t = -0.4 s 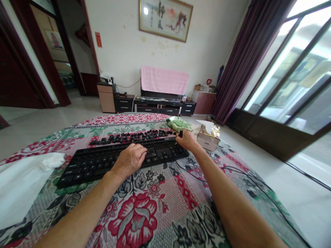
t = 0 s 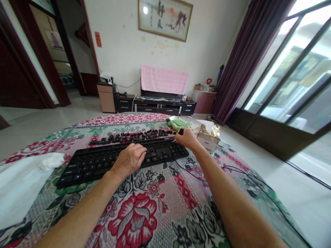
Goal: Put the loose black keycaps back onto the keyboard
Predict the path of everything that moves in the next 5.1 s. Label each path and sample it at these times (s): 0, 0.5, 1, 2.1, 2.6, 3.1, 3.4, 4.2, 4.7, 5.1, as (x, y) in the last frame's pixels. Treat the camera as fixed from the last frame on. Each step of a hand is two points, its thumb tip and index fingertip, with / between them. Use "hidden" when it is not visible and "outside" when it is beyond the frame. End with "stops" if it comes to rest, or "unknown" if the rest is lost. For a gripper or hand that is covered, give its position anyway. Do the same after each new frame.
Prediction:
black-handled wire keycap puller: (173, 136) (161, 138) (157, 138) (174, 125) hidden hidden hidden hidden hidden hidden
left hand: (145, 153)/(147, 152) (147, 153)/(148, 151) (148, 152)/(145, 153) (144, 151)/(148, 142) (145, 152)/(148, 146) stops

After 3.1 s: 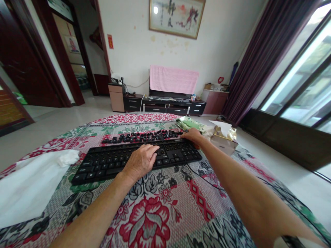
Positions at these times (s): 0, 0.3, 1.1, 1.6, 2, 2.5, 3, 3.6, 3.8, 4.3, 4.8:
black-handled wire keycap puller: hidden hidden hidden hidden hidden (196, 125) (198, 128) (200, 133) (197, 134) (188, 135) (187, 135)
right hand: (182, 136)/(186, 137) (182, 137)/(186, 136) (180, 135)/(185, 136) (181, 135)/(185, 136) (181, 134)/(185, 136) (193, 126)/(189, 131) unknown

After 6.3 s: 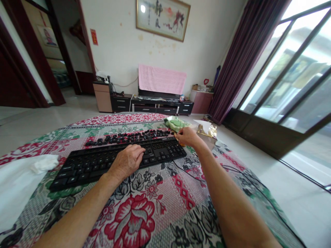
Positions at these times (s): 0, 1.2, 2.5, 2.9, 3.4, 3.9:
black-handled wire keycap puller: (180, 134) (185, 134) (185, 135) (168, 134) (152, 137) (152, 130)
black keycap: hidden hidden hidden (165, 147) (142, 149) (137, 147)
right hand: (178, 136)/(177, 139) (178, 138)/(180, 141) (182, 141)/(180, 143) (165, 138)/(165, 141) (144, 140)/(145, 142) (144, 133)/(144, 135)

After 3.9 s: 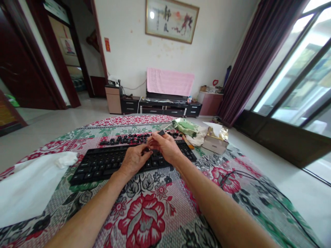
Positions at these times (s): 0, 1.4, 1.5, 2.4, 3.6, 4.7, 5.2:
black-handled wire keycap puller: (162, 132) hidden hidden hidden (186, 128) (197, 138) (198, 137)
left hand: (151, 152)/(151, 149) (148, 152)/(153, 148) (148, 153)/(153, 148) (149, 153)/(154, 151) (150, 154)/(154, 152) (158, 166)/(156, 155) (156, 167)/(157, 155)

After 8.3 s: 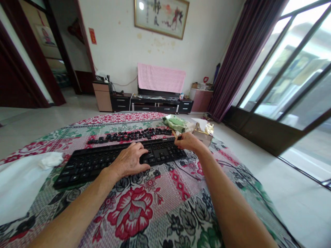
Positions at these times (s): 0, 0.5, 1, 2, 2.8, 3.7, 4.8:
black-handled wire keycap puller: (179, 138) (181, 137) (185, 139) (156, 139) (155, 140) (171, 128) hidden
black keycap: hidden hidden hidden (147, 148) (144, 150) (166, 131) hidden
left hand: (149, 166)/(148, 153) (151, 165)/(149, 154) (151, 165)/(150, 155) (151, 149)/(145, 150) (147, 151)/(141, 151) (146, 151)/(146, 148) (145, 151)/(145, 151)
right hand: (177, 143)/(176, 145) (177, 142)/(177, 146) (180, 140)/(180, 141) (153, 136)/(154, 138) (145, 147)/(146, 151) (167, 132)/(168, 133) (172, 136)/(172, 134)

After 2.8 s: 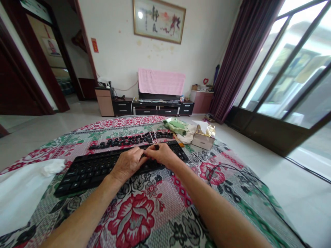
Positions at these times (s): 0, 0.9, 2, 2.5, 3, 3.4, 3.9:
black-handled wire keycap puller: (156, 144) (171, 131) hidden (177, 128) (180, 137) (183, 141) (177, 144)
black keycap: (144, 154) (167, 135) hidden hidden hidden hidden hidden
left hand: (147, 156)/(142, 156) (146, 156)/(147, 152) (145, 156)/(146, 155) (145, 156)/(146, 156) (156, 171)/(154, 158) stops
right hand: (146, 152)/(147, 156) (168, 136)/(169, 137) (172, 139)/(173, 138) (174, 130)/(175, 133) (175, 139)/(174, 139) (176, 141)/(177, 143) (174, 144)/(175, 143)

